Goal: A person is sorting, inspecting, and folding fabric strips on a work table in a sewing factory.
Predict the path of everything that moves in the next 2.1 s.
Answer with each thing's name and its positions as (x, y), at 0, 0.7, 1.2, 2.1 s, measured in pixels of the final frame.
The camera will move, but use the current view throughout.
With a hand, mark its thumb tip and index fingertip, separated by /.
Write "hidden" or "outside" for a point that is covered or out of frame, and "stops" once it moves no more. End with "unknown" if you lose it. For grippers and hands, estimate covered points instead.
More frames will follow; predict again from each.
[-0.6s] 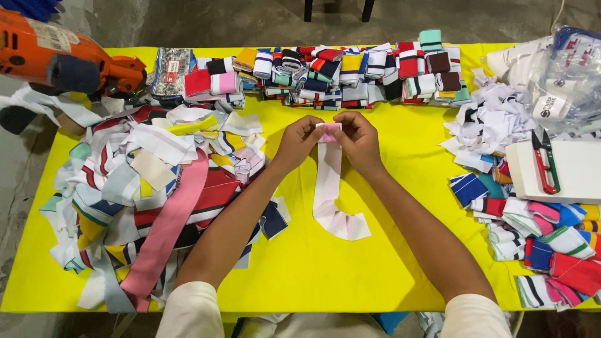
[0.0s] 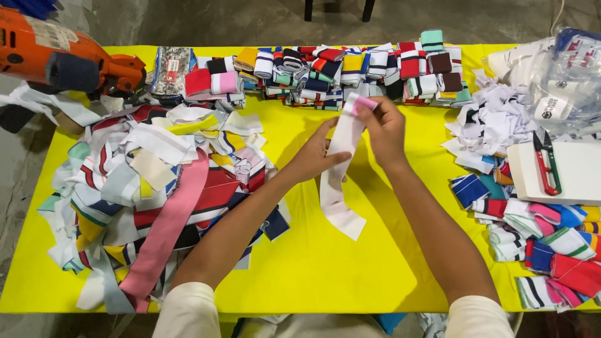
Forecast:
white and pale pink fabric strip: (336, 164) (395, 142) (343, 193) (343, 194)
left hand: (345, 150)/(340, 117) (336, 212)/(317, 210) (335, 138)/(333, 124) (322, 134)/(329, 126)
right hand: (359, 107)/(361, 105) (456, 69)/(458, 64) (340, 128)/(338, 124) (343, 133)/(335, 126)

